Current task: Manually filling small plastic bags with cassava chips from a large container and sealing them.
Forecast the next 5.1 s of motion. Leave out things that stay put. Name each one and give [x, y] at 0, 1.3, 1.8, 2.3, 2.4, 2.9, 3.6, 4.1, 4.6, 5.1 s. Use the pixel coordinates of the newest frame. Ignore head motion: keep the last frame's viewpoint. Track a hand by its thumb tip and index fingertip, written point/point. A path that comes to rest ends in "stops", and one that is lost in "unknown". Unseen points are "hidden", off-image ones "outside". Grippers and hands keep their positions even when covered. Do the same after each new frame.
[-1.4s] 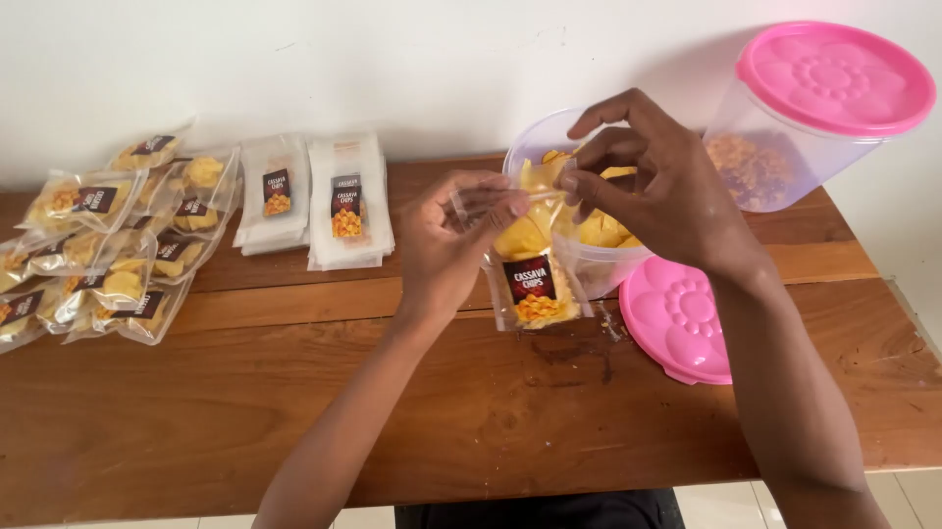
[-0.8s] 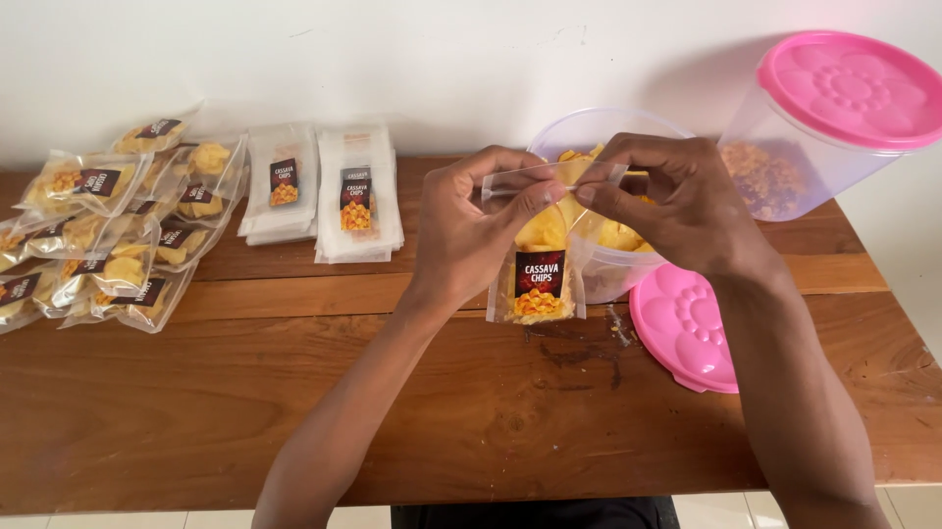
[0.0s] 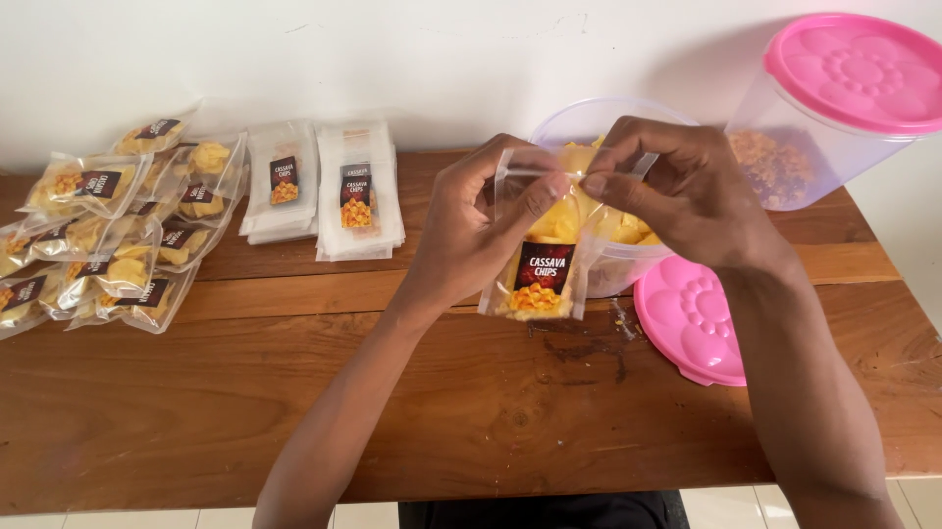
clear labelled cassava chips bag: [542, 242] [544, 253] [550, 254] [525, 263] [520, 241] [349, 299] outside [24, 274] [47, 255] [47, 255]
clear labelled cassava chips bag: [356, 185] [356, 185] [356, 185] [356, 185] [356, 185] [356, 185] [356, 185] [356, 185] [356, 185] [379, 196]
left hand: [561, 186]/[564, 175] [552, 186]/[565, 193] [543, 178]/[547, 202] [560, 225]/[534, 172] [516, 255]/[486, 179] [271, 308]/[255, 280] outside [11, 304]/outside [263, 238]/[262, 226] [344, 168]/[328, 179]
right hand: [587, 180]/[589, 189] [585, 206]/[607, 216] [595, 205]/[634, 226] [571, 225]/[566, 223] [576, 212]/[588, 219] [416, 285]/[386, 275] [25, 278]/outside [79, 283]/[68, 260] [402, 257]/[381, 218] [402, 236]/[387, 222]

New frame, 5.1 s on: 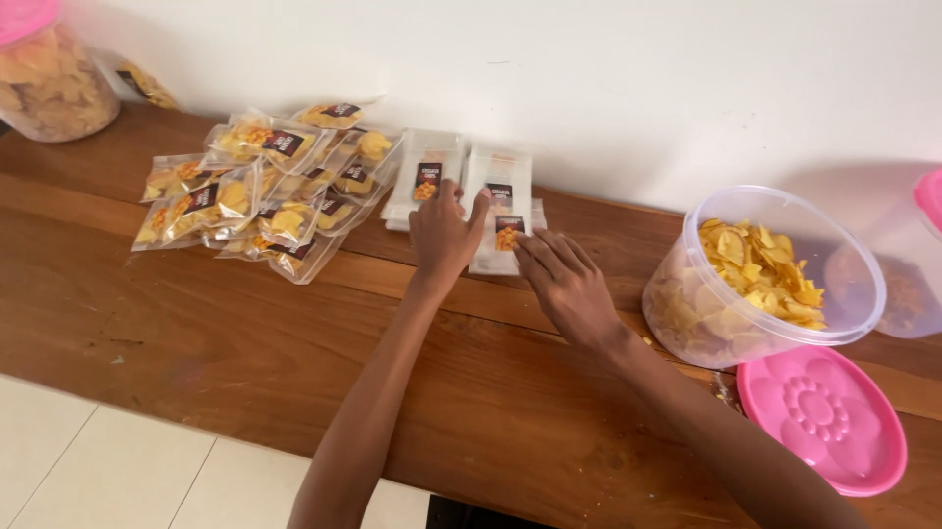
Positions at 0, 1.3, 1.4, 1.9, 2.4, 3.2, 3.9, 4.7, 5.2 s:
clear labelled cassava chips bag: [505, 228] [783, 239] [784, 239] [793, 242] [768, 206] [745, 219] [759, 214] [774, 219] [749, 213]
left hand: [486, 197]/[463, 202] [872, 257]/[805, 272] [853, 266]/[801, 283] [857, 275]/[803, 296] [795, 273]/[795, 273] [774, 245]/[743, 265] [794, 246]/[756, 270] [791, 251]/[762, 265] [782, 234]/[748, 269]
right hand: [524, 269]/[517, 254] [818, 275]/[815, 256] [817, 293]/[821, 263] [820, 301]/[815, 279] [799, 273]/[797, 275] [781, 263]/[785, 290] [797, 254]/[794, 274] [802, 251]/[801, 277] [805, 237]/[804, 257]

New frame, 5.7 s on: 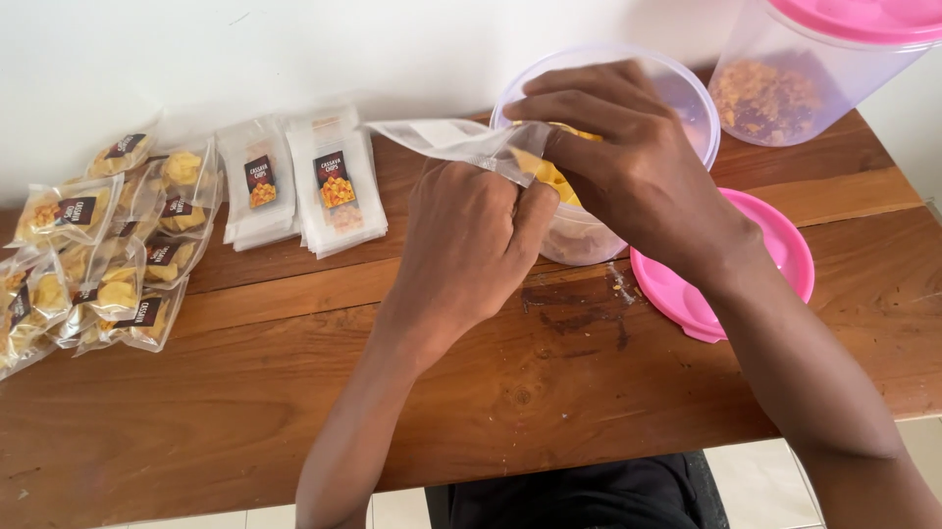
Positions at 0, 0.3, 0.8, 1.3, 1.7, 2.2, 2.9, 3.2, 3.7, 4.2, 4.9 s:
clear labelled cassava chips bag: [464, 143] [500, 108] [526, 146] [519, 137] [541, 125] [534, 133] [480, 215] [479, 218] [490, 203] [506, 168] [502, 167]
yellow cassava chip: hidden hidden hidden hidden hidden hidden hidden hidden [609, 108] [597, 128] [589, 103]
left hand: [535, 185]/[488, 242] [612, 229]/[544, 221] [553, 185]/[555, 68] [531, 105]/[556, 78] [395, 97]/[460, 31] [584, 184]/[535, 41] [524, 236]/[472, 186] [520, 245]/[477, 174] [527, 241]/[494, 143] [536, 207]/[488, 115] [543, 203]/[482, 115]
right hand: [528, 134]/[516, 135] [538, 135]/[549, 123] [572, 151]/[565, 146] [556, 158]/[558, 122] [567, 154]/[582, 88] [564, 173]/[564, 92] [609, 126]/[611, 99] [616, 103]/[613, 109] [635, 102]/[631, 97] [619, 118]/[613, 121] [610, 104]/[606, 112]

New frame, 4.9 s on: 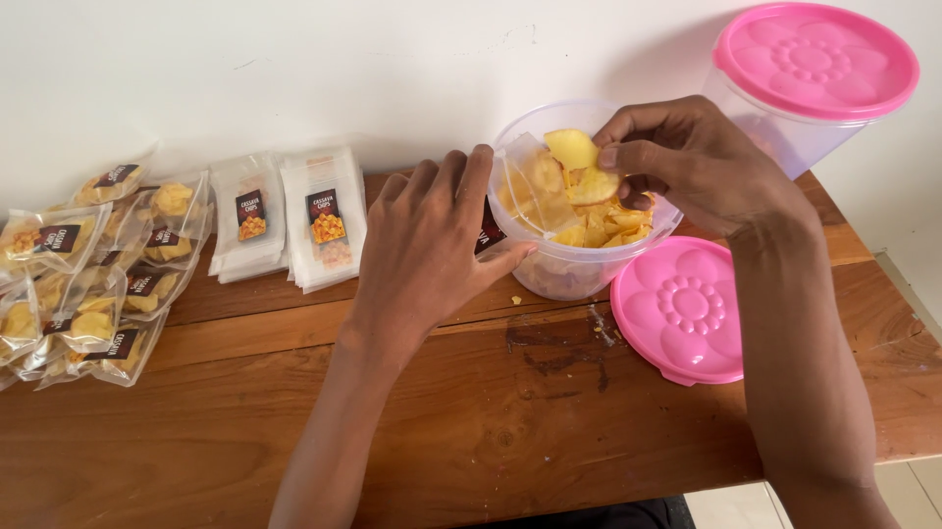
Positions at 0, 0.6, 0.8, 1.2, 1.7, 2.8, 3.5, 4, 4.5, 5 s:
clear labelled cassava chips bag: [497, 213] [502, 211] [499, 216] [493, 223] [472, 237] [474, 243] [479, 245] [482, 240] [495, 254] [485, 256]
yellow cassava chip: [578, 159] [592, 190] [578, 172] [529, 179] hidden hidden hidden hidden hidden hidden
yellow cassava chip: hidden hidden hidden hidden hidden hidden hidden [598, 125] [574, 205] hidden
left hand: [534, 247]/[480, 166] [535, 256]/[503, 153] [540, 262]/[494, 163] [537, 259]/[483, 169] [516, 256]/[474, 190] [510, 267]/[471, 205] [515, 271]/[481, 186] [521, 254]/[481, 187] [542, 282]/[562, 200] [521, 260]/[561, 203]
right hand: [597, 161]/[593, 168] [587, 175]/[580, 171] [586, 157]/[588, 143] [547, 153]/[541, 160] [569, 191]/[564, 172] [571, 161]/[567, 151] [580, 185]/[579, 146] [616, 130]/[624, 106] [589, 191]/[576, 180] [587, 212]/[556, 200]

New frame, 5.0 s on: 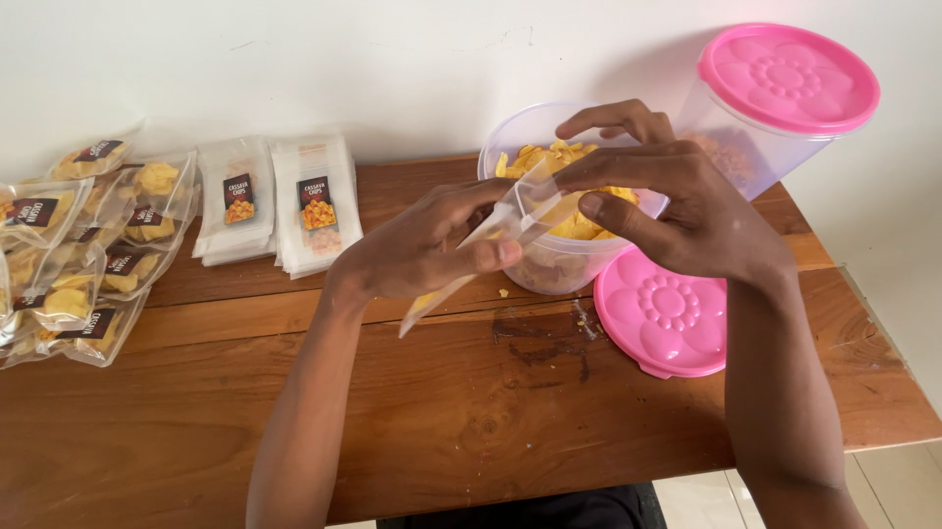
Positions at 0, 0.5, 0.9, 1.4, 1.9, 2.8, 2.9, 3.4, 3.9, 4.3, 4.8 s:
clear labelled cassava chips bag: [481, 242] [478, 246] [464, 244] [469, 241] [467, 241] [483, 254] [484, 256] [482, 259] [481, 255] [480, 256] [476, 263]
yellow cassava chip: hidden hidden hidden [523, 165] [533, 165] [538, 205] hidden hidden hidden hidden hidden
left hand: [517, 246]/[554, 196] [512, 278]/[495, 188] [498, 270]/[473, 190] [502, 273]/[477, 194] [502, 270]/[483, 186] [529, 272]/[533, 190] [526, 272]/[524, 190] [524, 275]/[524, 195] [520, 273]/[513, 189] [520, 274]/[513, 185] [518, 265]/[524, 217]
right hand: [579, 204]/[550, 192] [552, 178]/[537, 141] [541, 183]/[537, 157] [536, 176]/[537, 149] [546, 169]/[553, 169] [556, 208]/[545, 194] [576, 170]/[567, 162] [548, 178]/[549, 170] [547, 179]/[548, 182] [547, 172]/[550, 174] [579, 179]/[577, 154]

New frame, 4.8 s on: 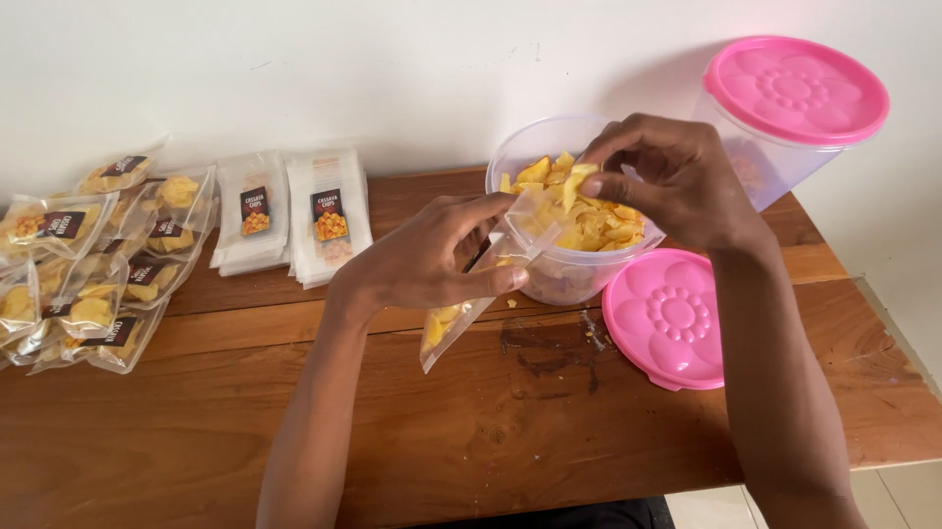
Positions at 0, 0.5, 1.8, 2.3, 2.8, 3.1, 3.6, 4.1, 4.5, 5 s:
yellow cassava chip: [575, 182] [557, 213] hidden hidden hidden hidden hidden hidden hidden hidden
yellow cassava chip: hidden hidden [594, 139] [537, 222] hidden hidden hidden hidden hidden hidden
yellow cassava chip: hidden hidden hidden hidden hidden hidden hidden [579, 162] [548, 211] [541, 224]
left hand: [525, 275]/[531, 228] [525, 286]/[539, 205] [518, 279]/[520, 178] [536, 290]/[532, 209] [527, 292]/[552, 241] [529, 293]/[547, 242] [520, 288]/[516, 203] [518, 285]/[514, 200] [521, 276]/[532, 210] [524, 283]/[538, 231]
right hand: [585, 191]/[582, 167] [588, 192]/[565, 180] [607, 128]/[607, 127] [554, 219]/[551, 208] [572, 255]/[542, 252] [571, 267]/[544, 241] [556, 176]/[565, 160] [583, 157]/[580, 159] [576, 221]/[561, 209] [562, 219]/[541, 201]

